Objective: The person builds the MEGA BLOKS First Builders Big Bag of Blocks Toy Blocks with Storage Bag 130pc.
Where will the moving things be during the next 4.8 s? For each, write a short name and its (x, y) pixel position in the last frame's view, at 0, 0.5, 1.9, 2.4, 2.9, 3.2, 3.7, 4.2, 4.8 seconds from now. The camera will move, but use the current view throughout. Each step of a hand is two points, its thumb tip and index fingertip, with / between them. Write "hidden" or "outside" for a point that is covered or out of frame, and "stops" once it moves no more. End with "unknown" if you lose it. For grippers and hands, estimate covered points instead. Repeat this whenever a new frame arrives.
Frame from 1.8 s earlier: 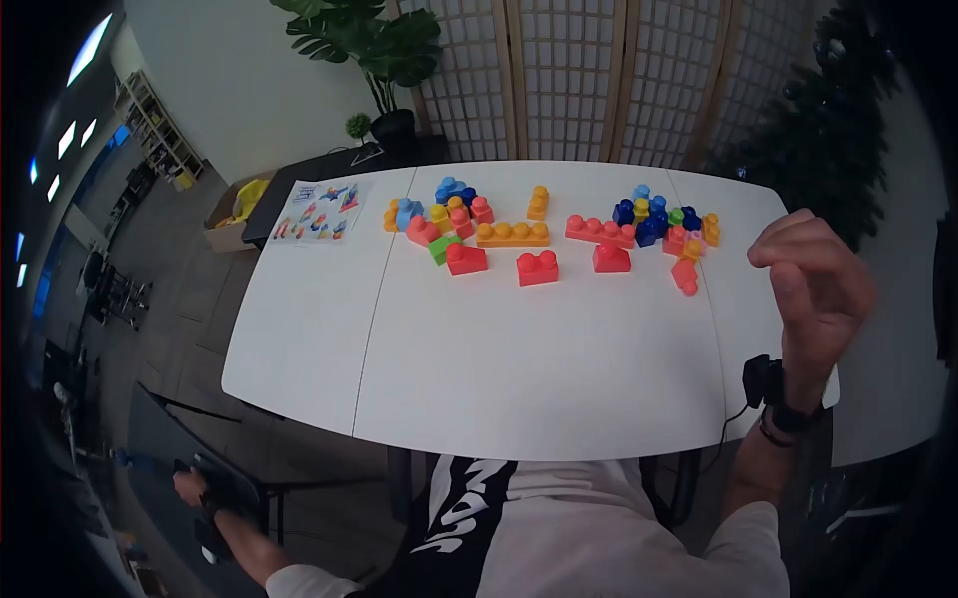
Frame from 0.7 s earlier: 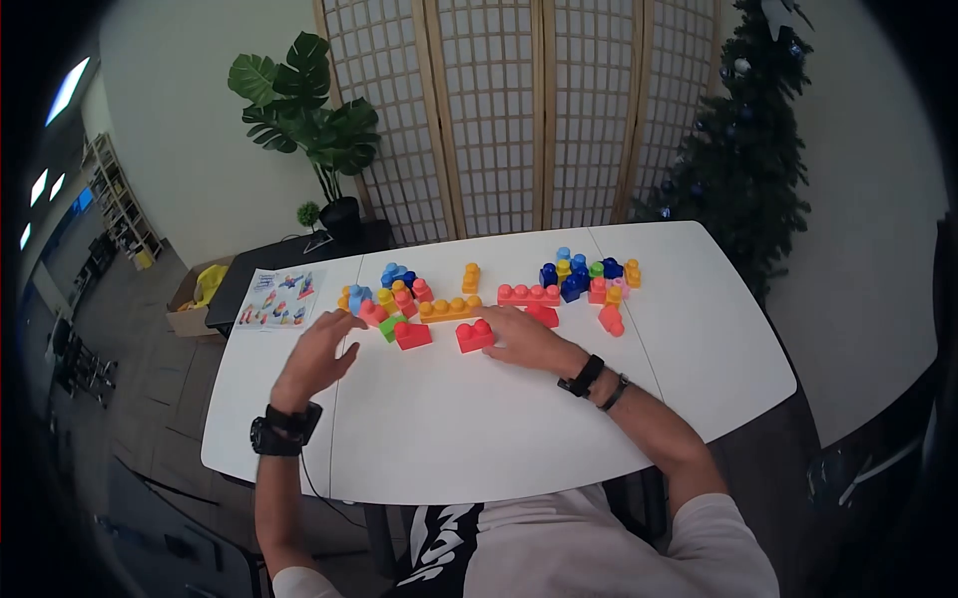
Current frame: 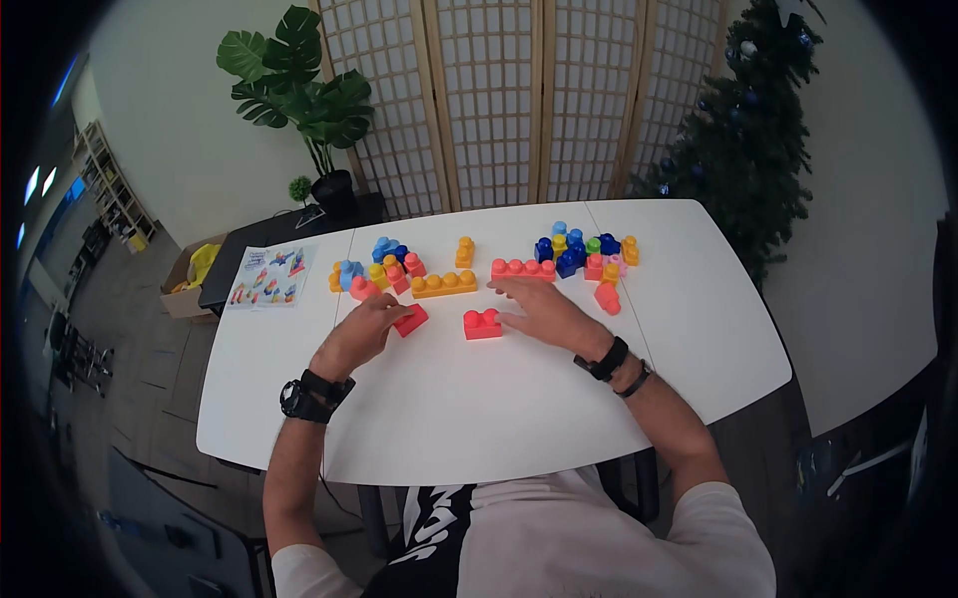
red sloped block: (410, 318) (413, 341) (454, 328) (446, 337) stops
red sloped block: (536, 294) (535, 294) (517, 319) (523, 328) stops
long coral four-stud block: (522, 271) (522, 271) (522, 271) (521, 272) (495, 262) (486, 312) (485, 316) stops
long orange four-stud block: (445, 284) (445, 284) (445, 284) (445, 284) (445, 284) (445, 284) (445, 284) (480, 286) (479, 291)
left hand: (385, 322)/(408, 311) (416, 355)/(413, 325) (469, 341)/(461, 314) (441, 323)/(428, 267) (442, 293)/(432, 255) (454, 311)/(452, 296) (447, 296)/(446, 277) (458, 293)/(459, 277) (419, 292)/(420, 264)
right hand: (500, 312)/(493, 280) (549, 298)/(538, 267) (507, 331)/(506, 310) (545, 268)/(541, 254) (526, 258)/(524, 247) (513, 302)/(506, 291) (514, 312)/(506, 301) (511, 319)/(504, 303) (609, 254)/(609, 256)

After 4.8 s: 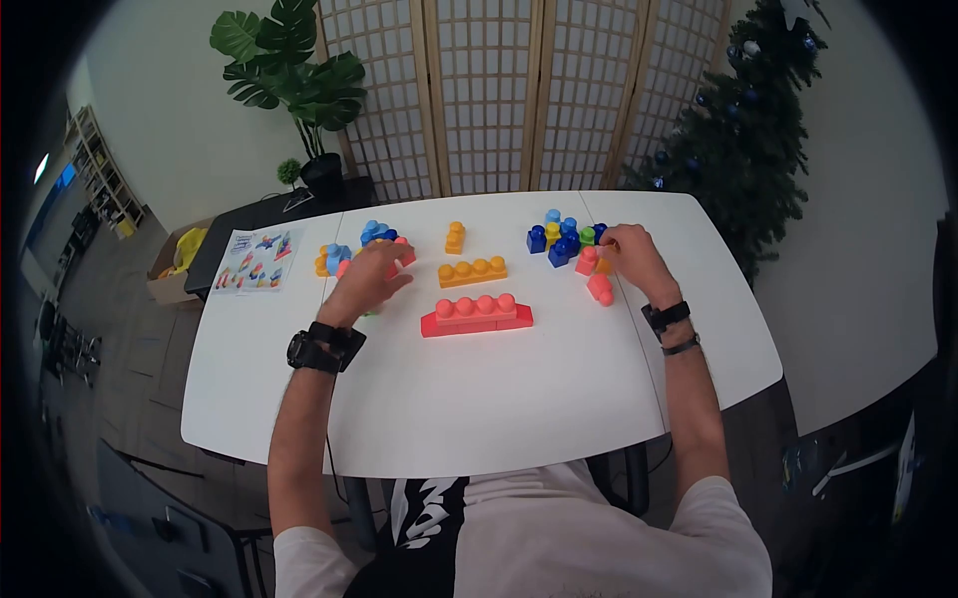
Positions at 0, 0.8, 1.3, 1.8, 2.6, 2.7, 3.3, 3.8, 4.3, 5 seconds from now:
orange single-stud block: (603, 263) (447, 254) (445, 262) (553, 232) (586, 252) (590, 254) (613, 269) stops
coral single-stud block: (587, 260) (587, 260) (587, 260) (587, 260) (549, 228) (500, 230) (443, 268) stops
coral single-stud block: (404, 251) (404, 251) (404, 251) (404, 251) (404, 251) (404, 251) (403, 253) (460, 240) (461, 263) (458, 266)
coral single-stud block: (600, 289) (600, 289) (600, 289) (600, 289) (600, 289) (600, 289) (600, 289) (600, 289) (598, 287) (495, 248)
left hand: (408, 278)/(410, 249) (351, 296)/(353, 273) (425, 289)/(422, 266) (440, 291)/(434, 269) (427, 293)/(427, 263) (434, 293)/(433, 261) (400, 249)/(399, 233) (454, 236)/(455, 222) (457, 256)/(459, 244) (455, 265)/(457, 250)
right hand: (604, 244)/(605, 246) (439, 259)/(445, 248) (442, 271)/(442, 255) (550, 238)/(554, 226) (549, 220)/(551, 212) (502, 222)/(501, 210) (440, 260)/(438, 249) (577, 242)/(575, 235) (607, 294)/(616, 283) (503, 243)/(496, 229)

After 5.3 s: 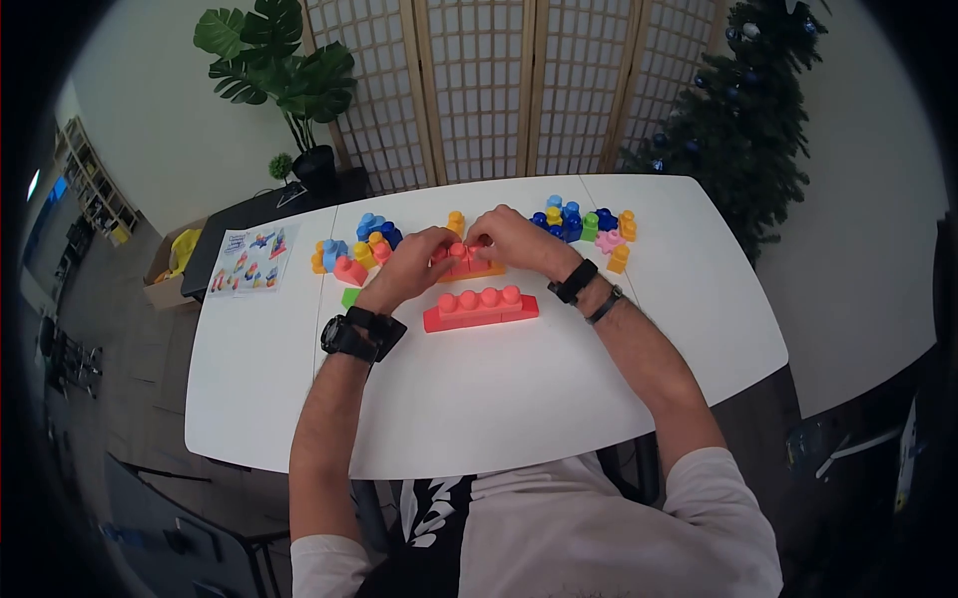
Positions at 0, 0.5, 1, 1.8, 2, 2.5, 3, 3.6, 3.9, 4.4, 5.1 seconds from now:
red two-stud block: (482, 320) (482, 320) (482, 320) (482, 320) (482, 320) (482, 320) (482, 320) (478, 300) stops
red sloped block: (439, 323) (439, 323) (439, 323) (439, 323) (439, 323) (439, 323) (439, 323) (437, 296) (437, 295) (442, 303) (442, 303)
long coral four-stud block: (479, 303) (479, 303) (479, 303) (479, 303) (479, 303) (479, 303) (479, 303) (477, 283) stops
coral single-stud block: (382, 251) (382, 251) (388, 260) (468, 214) (494, 224) (499, 250) stops
orange two-stud block: (455, 224) (455, 224) (455, 224) (455, 224) (455, 224) (455, 224) (455, 224) (455, 224) (455, 224) (455, 224) (436, 244)
left hand: (454, 258)/(456, 239) (454, 259)/(457, 239) (387, 243)/(376, 240) (469, 209)/(465, 179) (448, 246)/(441, 202) (437, 268)/(440, 245) (452, 321)/(442, 234) (454, 304)/(448, 264) (456, 303)/(449, 263) (436, 228)/(440, 211) (430, 252)/(431, 238)
right hand: (478, 249)/(470, 240) (474, 259)/(466, 242) (497, 230)/(500, 217) (469, 228)/(464, 198) (491, 234)/(490, 213) (499, 261)/(494, 238) (502, 312)/(487, 226) (500, 296)/(485, 254) (502, 295)/(484, 254) (576, 190)/(571, 179) (638, 233)/(633, 221)

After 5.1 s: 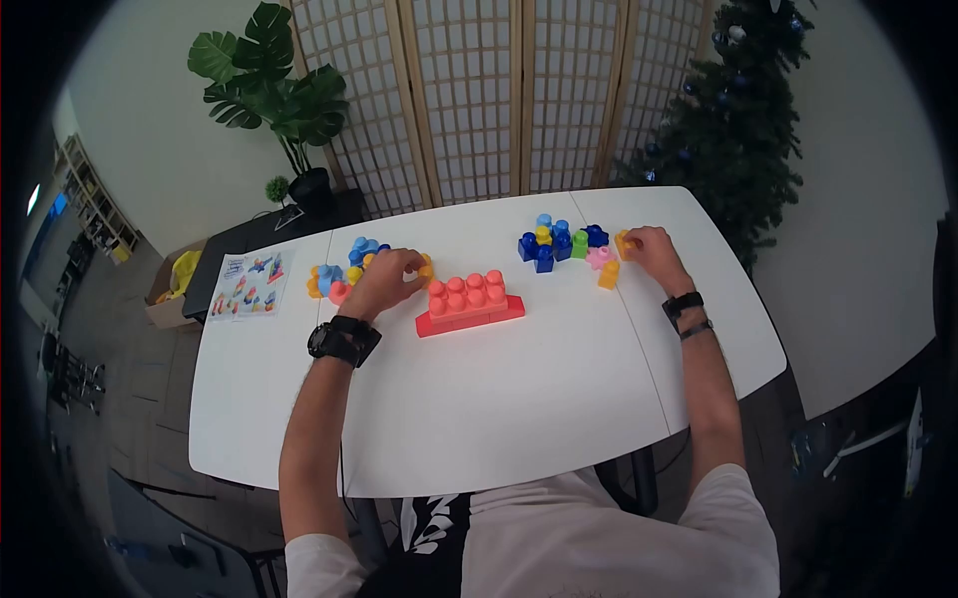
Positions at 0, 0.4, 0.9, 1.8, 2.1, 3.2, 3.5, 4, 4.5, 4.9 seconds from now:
orange single-stud block: (609, 275) (609, 275) (609, 275) (609, 275) (609, 275) (609, 275) (609, 275) (611, 276) (534, 245) (490, 269)
orange two-stud block: (425, 269) (431, 260) (454, 289) stops
orange two-stud block: (626, 245) (595, 221) (475, 281) stops
orange single-stud block: (373, 267) (373, 267) (373, 267) (373, 267) (373, 267) (373, 267) (373, 267) (384, 284) (424, 273) (432, 280)
left hand: (423, 275)/(423, 261) (424, 263)/(421, 248) (448, 302)/(450, 283) (462, 309)/(453, 268) (463, 310)/(454, 266) (370, 270)/(362, 253) (361, 263)/(355, 242) (379, 279)/(377, 267) (417, 269)/(417, 253) (429, 281)/(430, 264)
right hand: (629, 247)/(625, 236) (594, 227)/(599, 213) (478, 293)/(479, 277) (476, 310)/(465, 268) (477, 308)/(465, 268) (553, 225)/(547, 219) (574, 208)/(565, 203) (614, 279)/(610, 261) (540, 241)/(536, 221) (493, 273)/(483, 253)

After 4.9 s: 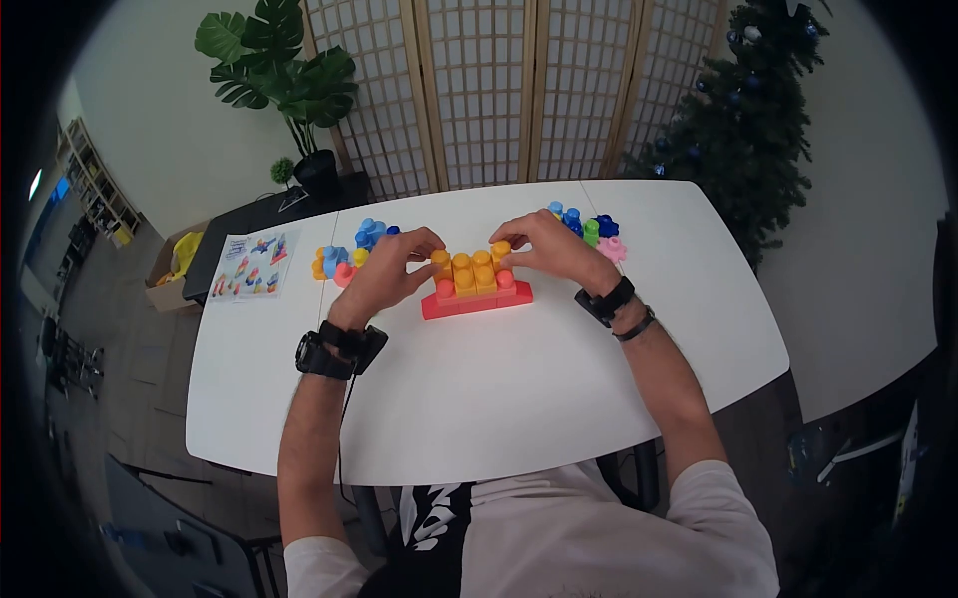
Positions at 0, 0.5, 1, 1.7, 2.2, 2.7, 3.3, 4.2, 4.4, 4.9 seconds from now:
orange two-stud block: (319, 265) (319, 265) (318, 265) (304, 247) (344, 216) (472, 256) stops
yellow single-stud block: (361, 257) (361, 257) (361, 257) (361, 257) (361, 257) (361, 257) (361, 257) (364, 262) (364, 263) (413, 218)
yellow single-stud block: (554, 223) (554, 223) (554, 223) (554, 223) (554, 223) (554, 223) (554, 223) (554, 224) (554, 225) (552, 203)
left hand: (438, 265)/(440, 248) (435, 266)/(435, 242) (314, 270)/(312, 254) (301, 245)/(293, 236) (335, 218)/(332, 204) (463, 257)/(467, 241) (467, 257)/(464, 246) (358, 258)/(356, 243) (359, 261)/(360, 249) (402, 209)/(400, 198)
right hand: (504, 258)/(494, 239) (504, 259)/(494, 235) (578, 218)/(573, 210) (576, 219)/(570, 213) (563, 218)/(558, 210) (550, 220)/(544, 211) (483, 292)/(478, 236) (563, 222)/(555, 214) (561, 225)/(556, 217) (557, 194)/(557, 183)

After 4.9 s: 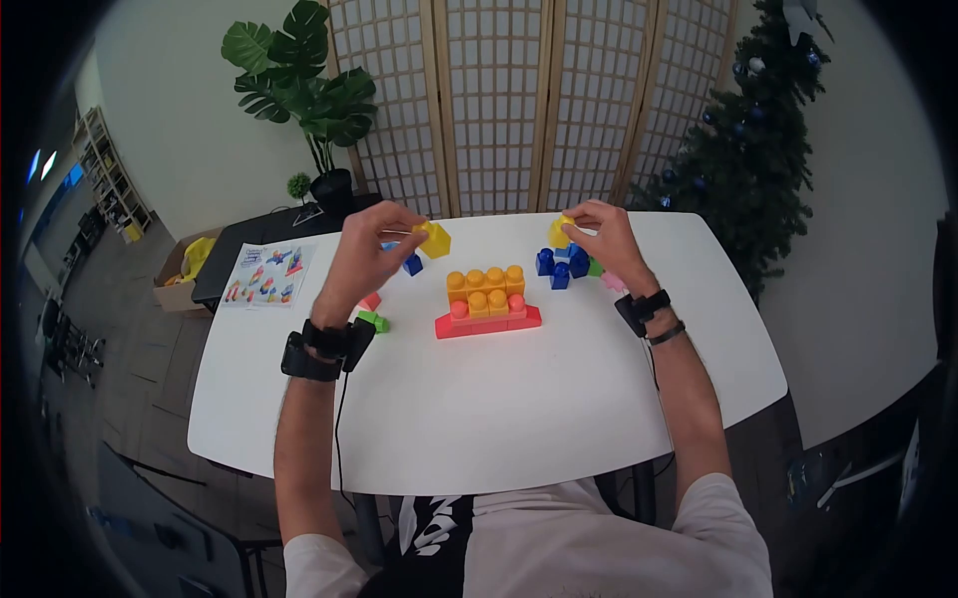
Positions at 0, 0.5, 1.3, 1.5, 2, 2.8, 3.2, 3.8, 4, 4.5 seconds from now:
yellow single-stud block: (434, 239) (455, 273) stops
yellow single-stud block: (561, 232) (517, 267) stops
dark blue single-stud block: (413, 265) (413, 265) (413, 265) (413, 265) (413, 265) (464, 234) (473, 271) (474, 270) stops
dark blue single-stud block: (560, 277) hidden hidden hidden (560, 276) (520, 226) (497, 262) stops
left hand: (423, 231)/(420, 220) (454, 267)/(456, 257) (461, 288)/(454, 257) (461, 288)/(455, 257) (399, 244)/(395, 227) (457, 227)/(461, 209) (472, 272)/(476, 252) (479, 286)/(477, 253) stops
right hand: (565, 224)/(566, 213) (521, 262)/(517, 247) (510, 285)/(511, 261) (509, 286)/(508, 262) (563, 266)/(563, 252) (536, 213)/(540, 201) (500, 256)/(503, 245) (487, 280)/(488, 253) stops

